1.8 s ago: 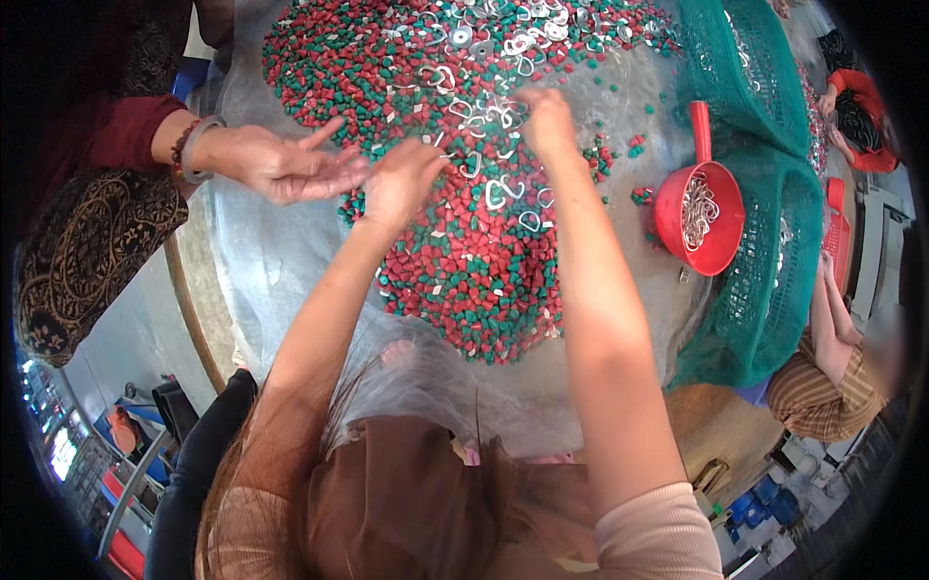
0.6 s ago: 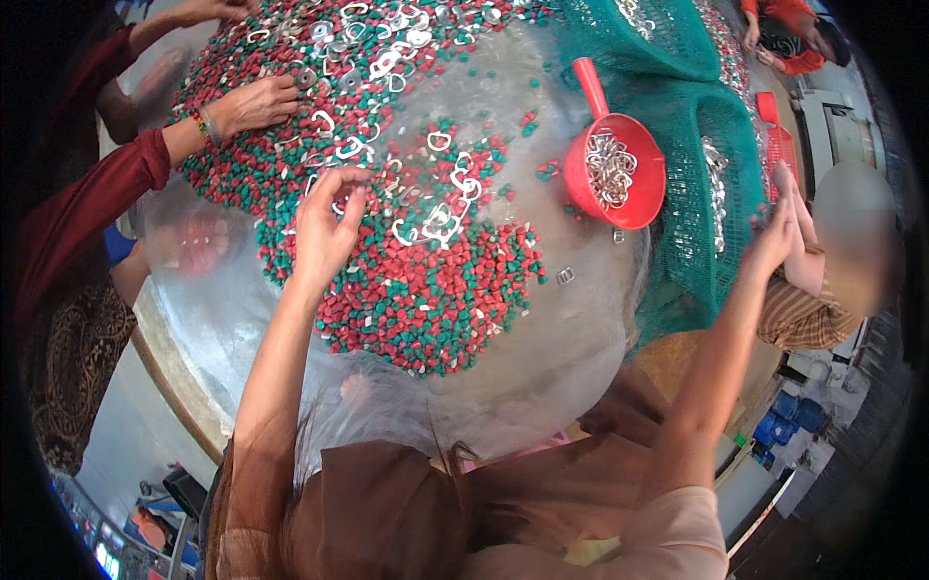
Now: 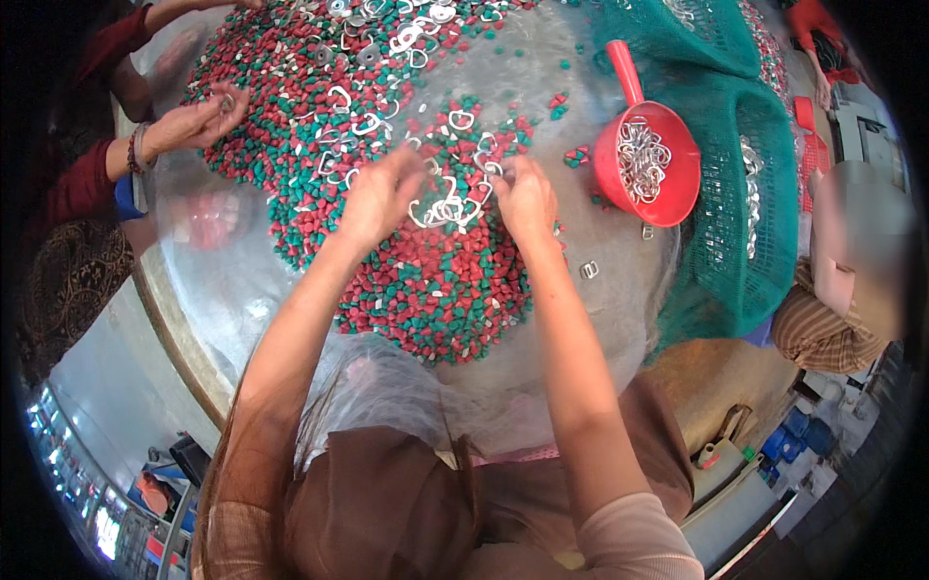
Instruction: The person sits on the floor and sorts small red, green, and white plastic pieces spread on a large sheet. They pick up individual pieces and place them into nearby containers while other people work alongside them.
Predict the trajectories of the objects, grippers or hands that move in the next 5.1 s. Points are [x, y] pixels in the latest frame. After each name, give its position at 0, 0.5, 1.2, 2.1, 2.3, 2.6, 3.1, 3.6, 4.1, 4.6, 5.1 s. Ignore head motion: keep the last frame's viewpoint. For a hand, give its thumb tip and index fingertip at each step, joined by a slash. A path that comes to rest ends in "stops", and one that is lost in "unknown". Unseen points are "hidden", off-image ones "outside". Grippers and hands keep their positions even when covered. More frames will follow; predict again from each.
bunch of silver D-rings: hidden hidden [539, 202] [530, 216] [501, 228] [509, 225] [523, 220] [486, 219] [484, 223] [493, 196] [502, 165]
bunch of silver D-rings: hidden hidden hidden hidden hidden [426, 171] [408, 209] [418, 182] hidden hidden hidden
left hand: [421, 179]/[417, 169] [423, 164]/[417, 152] [425, 179]/[417, 166] [434, 164]/[432, 170] [449, 191]/[442, 173] [438, 186]/[435, 179] [428, 185]/[425, 194] [411, 203]/[411, 198] [303, 157]/[308, 164] [317, 167]/[315, 143] [313, 198]/[318, 179]
right hand: [499, 178]/[508, 168] [509, 165]/[520, 148] [539, 209]/[546, 194] [532, 212]/[519, 200] [507, 203]/[496, 208] [480, 209]/[498, 217] [539, 188]/[526, 183] [467, 218]/[482, 214] [472, 224]/[479, 220] [406, 107]/[388, 92] [494, 167]/[475, 150]

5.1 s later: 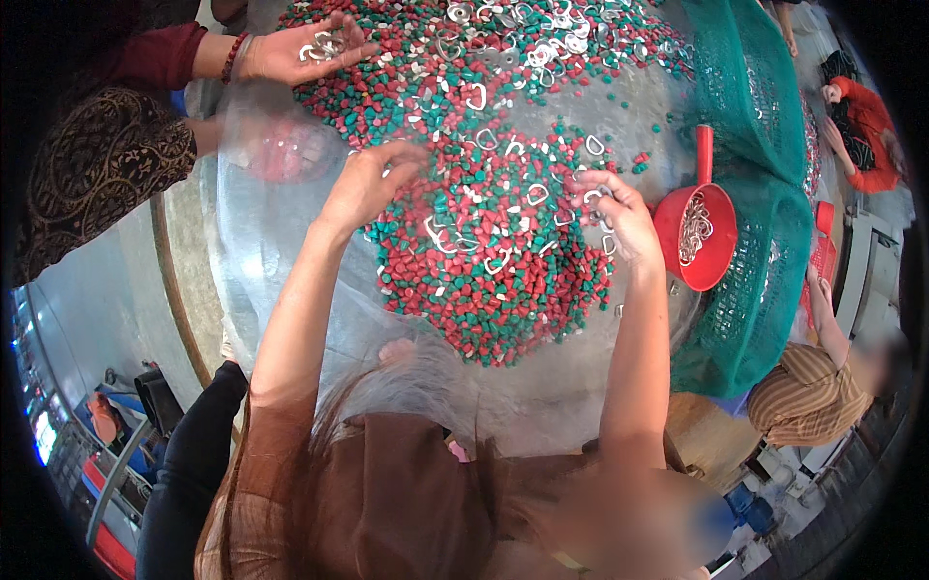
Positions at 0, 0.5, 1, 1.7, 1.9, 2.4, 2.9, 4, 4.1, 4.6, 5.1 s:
bunch of silver D-rings: [594, 200] [556, 247] [524, 148] [575, 178] [590, 188] [540, 222] hidden hidden hidden hidden hidden
bunch of silver D-rings: hidden [506, 254] [453, 232] [371, 202] [429, 222] [402, 215] hidden hidden hidden hidden hidden
left hand: [413, 166]/[423, 150] [500, 266]/[497, 248] [485, 273]/[485, 260] [403, 193]/[412, 191] [426, 230]/[418, 226] [404, 174]/[425, 177] [541, 276]/[555, 258] [532, 192]/[534, 180] [536, 176]/[533, 175] [568, 157]/[564, 159] [547, 177]/[552, 163]
right hand: [586, 199]/[574, 179] [554, 244]/[564, 247] [528, 153]/[522, 144] [563, 149]/[574, 140] [577, 177]/[580, 173] [568, 186]/[538, 185] [552, 231]/[531, 212] [584, 154]/[592, 139] [587, 155]/[596, 142] [606, 250]/[621, 250] [616, 206]/[608, 209]

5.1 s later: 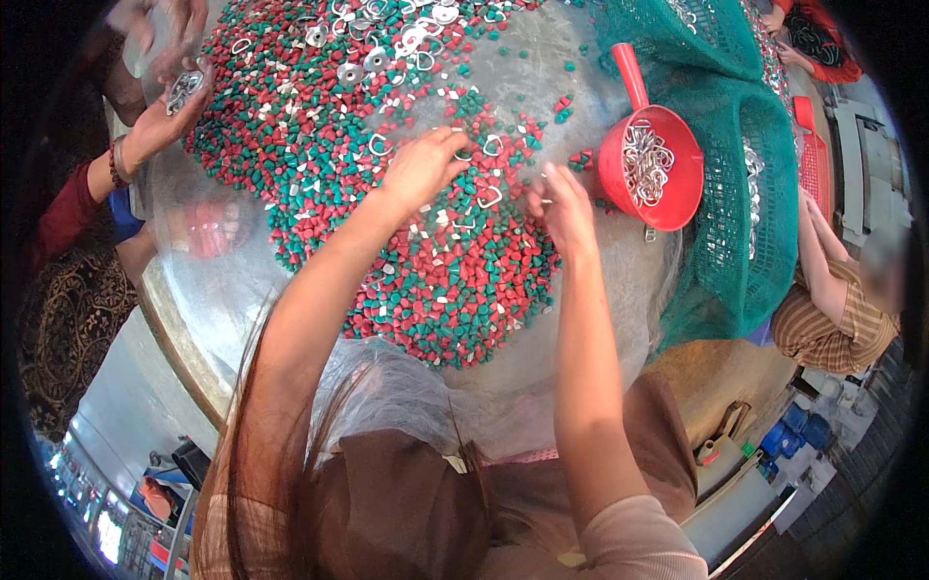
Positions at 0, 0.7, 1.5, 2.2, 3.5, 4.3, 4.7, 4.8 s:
bunch of silver D-rings: hidden [351, 155] [416, 183] hidden [355, 224] [376, 272] [378, 277] [372, 282]
bunch of silver D-rings: hidden hidden [591, 199] hidden [480, 199] [444, 237] [492, 225] [493, 220]
left hand: [461, 162]/[461, 145] [335, 114]/[353, 136] [435, 186]/[439, 184] [437, 224]/[445, 212] [366, 228]/[362, 218] [369, 273]/[365, 278] [385, 280]/[375, 282] [374, 284]/[372, 283]
right hand: [543, 167]/[538, 173] [489, 158]/[505, 138] [608, 186]/[582, 178] [496, 198]/[503, 198] [471, 204]/[471, 194] [438, 225]/[429, 218] [478, 188]/[473, 187] [475, 188]/[472, 187]

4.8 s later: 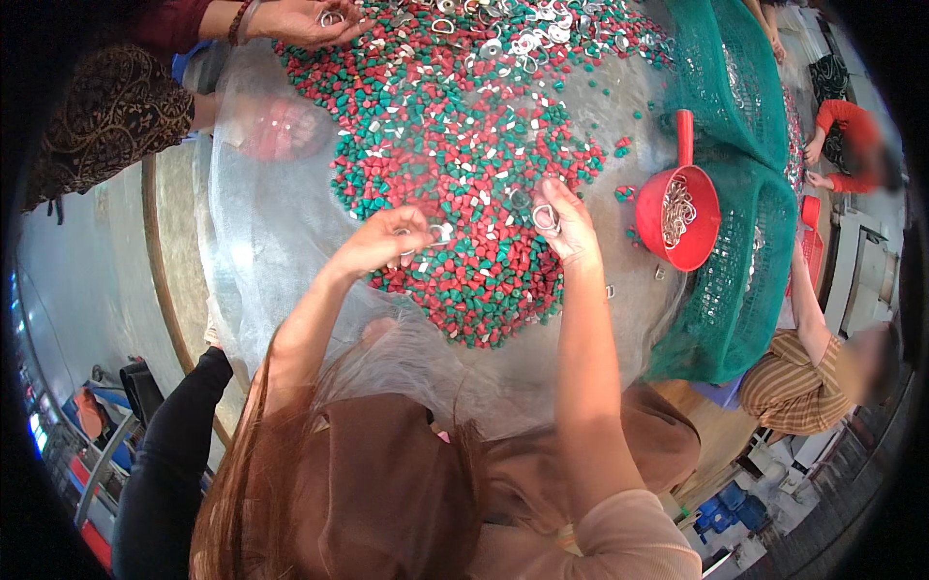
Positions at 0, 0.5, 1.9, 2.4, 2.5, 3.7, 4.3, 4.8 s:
pile of red and green plastic pieces: [476, 257] [476, 257] [450, 258] [462, 259] [463, 265] [466, 253] stops
bunch of silver D-rings: [424, 236] [599, 188] hidden hidden hidden hidden hidden hidden
bunch of silver D-rings: [546, 217] [652, 237] hidden hidden hidden hidden hidden hidden
left hand: [428, 238]/[421, 238] [605, 200]/[598, 192] [371, 211]/[393, 217] [433, 196]/[441, 189] [423, 220]/[439, 210] [429, 187]/[438, 161] [427, 204]/[428, 179] [413, 203]/[421, 178]
right hand: [540, 185]/[535, 184] [653, 221]/[653, 221] [517, 271]/[506, 250] [460, 195]/[458, 182] [502, 222]/[491, 203] [505, 176]/[505, 162] [429, 154]/[443, 137] [612, 176]/[613, 170]

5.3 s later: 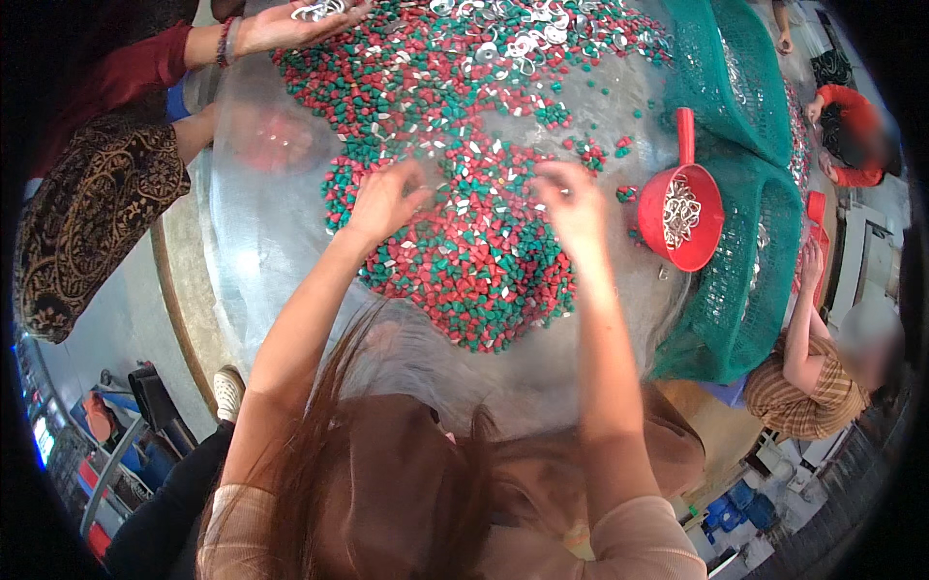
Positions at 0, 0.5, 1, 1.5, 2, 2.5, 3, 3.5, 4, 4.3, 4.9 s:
pile of red and green plastic pieces: [467, 258] [467, 258] [467, 258] [467, 258] [465, 232] [476, 246] stops
bunch of round metal discs: hidden hidden hidden hidden hidden [473, 214] [473, 214] [465, 223] [540, 246] [575, 252] [539, 251]
left hand: [421, 196]/[419, 181] [454, 196]/[459, 187] [355, 117]/[353, 105] [369, 56]/[358, 44] [432, 122]/[452, 127] [444, 167]/[443, 163] [453, 195]/[456, 183] [456, 222]/[449, 216] [507, 238]/[515, 223] [471, 238]/[485, 210] [508, 237]/[498, 236]
right hand: [542, 186]/[545, 167] [483, 203]/[485, 202] [649, 101]/[637, 95] [513, 46]/[535, 34] [497, 140]/[486, 138] [580, 180]/[570, 176] [538, 245]/[550, 237] [619, 234]/[604, 227] [552, 222]/[532, 216] [579, 234]/[573, 222] [536, 232]/[521, 225]

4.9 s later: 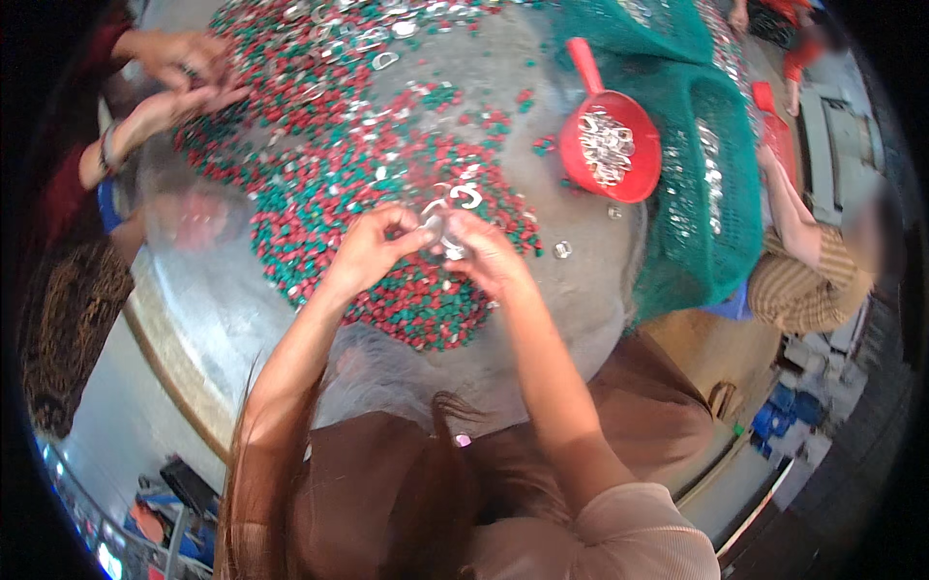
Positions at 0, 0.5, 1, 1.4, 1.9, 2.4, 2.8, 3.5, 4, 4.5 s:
bunch of round metal discs: [449, 239] [766, 186] hidden hidden hidden hidden hidden hidden hidden hidden
left hand: [426, 234]/[418, 235] [390, 198]/[389, 183] [393, 199]/[393, 187] [433, 218]/[422, 208] [412, 207]/[404, 201] [409, 204]/[402, 197] [470, 256]/[481, 237] [340, 176]/[338, 153] [288, 180]/[286, 171] [347, 253]/[368, 250]
right hand: [454, 219]/[441, 216] [754, 173]/[764, 176] [498, 196]/[491, 186] [563, 200]/[550, 192] [501, 232]/[508, 205] [522, 232]/[521, 218] [494, 207]/[466, 209] [471, 163]/[473, 156] [638, 128]/[646, 123] [394, 220]/[394, 209]

